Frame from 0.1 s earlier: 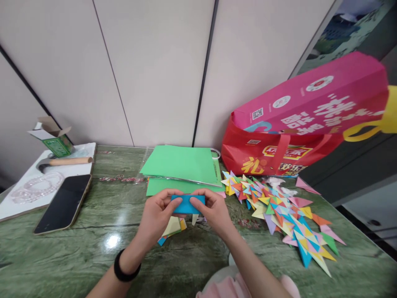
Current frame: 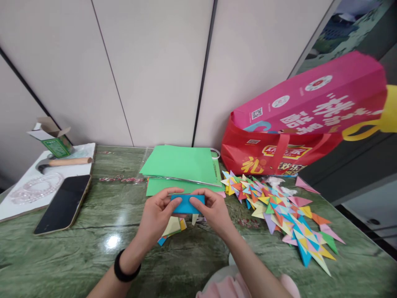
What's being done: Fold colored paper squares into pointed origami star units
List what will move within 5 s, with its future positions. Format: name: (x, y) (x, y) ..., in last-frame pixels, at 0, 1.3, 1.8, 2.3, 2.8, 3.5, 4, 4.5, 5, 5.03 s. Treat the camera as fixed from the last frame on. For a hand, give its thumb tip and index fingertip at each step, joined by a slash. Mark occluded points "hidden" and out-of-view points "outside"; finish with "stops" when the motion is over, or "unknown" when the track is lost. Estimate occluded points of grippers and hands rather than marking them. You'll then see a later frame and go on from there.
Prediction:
left hand: (185, 198)/(184, 193) (195, 208)/(188, 205) (192, 207)/(188, 203) (189, 204)/(187, 200) (185, 203)/(188, 198) (182, 200)/(187, 199) (177, 196)/(181, 194) (180, 197)/(182, 196) (188, 205)/(178, 186) (188, 206)/(178, 186)
right hand: (191, 199)/(190, 198) (194, 196)/(193, 200) (195, 196)/(194, 200) (197, 194)/(196, 198) (191, 198)/(192, 202) (185, 209)/(190, 205) (190, 203)/(193, 196) (192, 198)/(196, 189) (190, 202)/(188, 197) (190, 203)/(188, 197)

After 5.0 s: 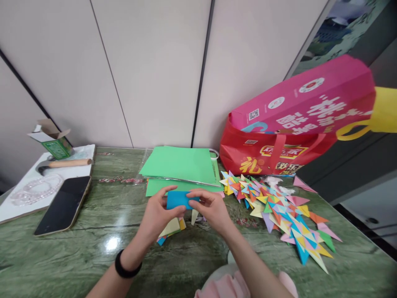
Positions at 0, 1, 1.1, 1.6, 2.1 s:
left hand: (187, 205)/(178, 186) (178, 195)/(175, 191) (186, 202)/(182, 200) (182, 200)/(178, 201) (187, 201)/(183, 200)
right hand: (189, 203)/(187, 196) (190, 205)/(191, 194) (189, 207)/(190, 195) (194, 202)/(195, 194) (194, 199)/(194, 187)

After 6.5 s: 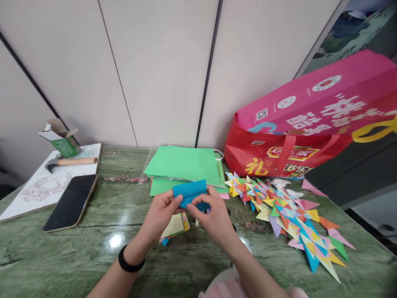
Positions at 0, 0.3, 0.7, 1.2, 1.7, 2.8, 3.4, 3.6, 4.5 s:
left hand: (188, 196)/(191, 193) (192, 203)/(190, 191) (193, 204)/(192, 193) (192, 203)/(191, 198) (191, 202)/(192, 198) (194, 212)/(194, 205) (193, 202)/(189, 201) (193, 201)/(187, 205) (188, 197)/(185, 193)
right hand: (189, 204)/(191, 208) (192, 202)/(193, 204) (192, 205)/(193, 200) (192, 205)/(194, 199) (193, 204)/(194, 199) (191, 209)/(191, 202) (194, 203)/(197, 185) (193, 203)/(202, 176) (192, 204)/(199, 182)

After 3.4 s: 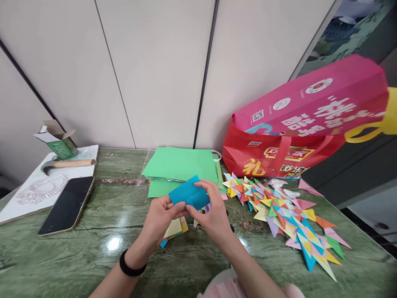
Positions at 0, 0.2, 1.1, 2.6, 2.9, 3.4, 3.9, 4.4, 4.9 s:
blue paper square: (189, 195) (189, 194) (186, 191) (183, 214) (177, 216) (182, 217) (183, 216) (183, 216) (186, 224)
left hand: (190, 203)/(186, 202) (191, 202)/(184, 207) (185, 198)/(183, 194) (182, 198)/(182, 202) (179, 199)/(179, 203) (184, 199)/(183, 204) (188, 204)/(184, 210) (189, 208)/(184, 211) (189, 215)/(184, 219)
right hand: (191, 204)/(195, 186) (190, 204)/(200, 177) (189, 205)/(197, 183) (193, 204)/(189, 200) (187, 212)/(183, 208) (186, 207)/(191, 201) (187, 207)/(191, 200) (186, 208)/(187, 202) (187, 204)/(187, 206)

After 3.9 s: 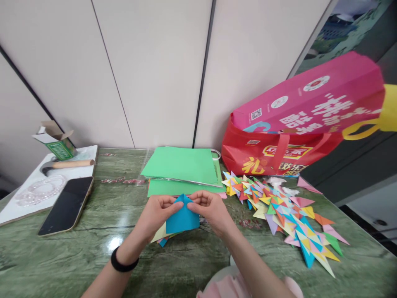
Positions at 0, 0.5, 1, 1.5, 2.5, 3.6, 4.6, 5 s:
blue paper square: (182, 215) (183, 215) (185, 223) (187, 221) (185, 222) (177, 217) (181, 207) (181, 209)
left hand: (187, 203)/(183, 209) (188, 207)/(183, 210) (188, 214)/(183, 218) (192, 211)/(185, 216) (187, 202)/(182, 211) (178, 196)/(175, 200) (183, 200)/(184, 201) (184, 202)/(184, 202)
right hand: (186, 206)/(190, 199) (185, 207)/(187, 201) (186, 203)/(186, 205) (187, 200)/(189, 201) (187, 203)/(184, 203) (192, 207)/(190, 209) (189, 203)/(184, 200) (186, 210)/(179, 201)

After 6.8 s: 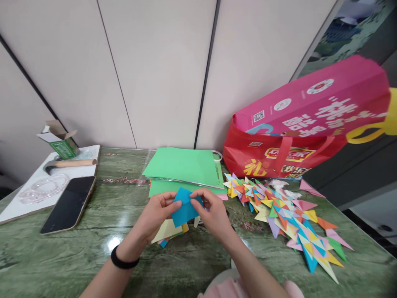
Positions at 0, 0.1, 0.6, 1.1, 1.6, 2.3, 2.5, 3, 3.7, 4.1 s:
blue paper square: (185, 207) (185, 209) (187, 199) (190, 189) (192, 188) (193, 190) stops
left hand: (186, 202)/(187, 198) (185, 201)/(185, 197) (187, 205)/(187, 197) (184, 203)/(187, 201) (187, 203)/(184, 187) (188, 199)/(188, 198) (187, 199)/(188, 200) (187, 200)/(184, 192) (184, 201)/(182, 199) (187, 202)/(182, 190)
right hand: (192, 201)/(190, 199) (193, 202)/(191, 196) (195, 202)/(189, 201) (191, 202)/(194, 200) (192, 200)/(196, 200) (192, 199)/(197, 205) (192, 200)/(198, 203) (193, 198)/(200, 200) stops

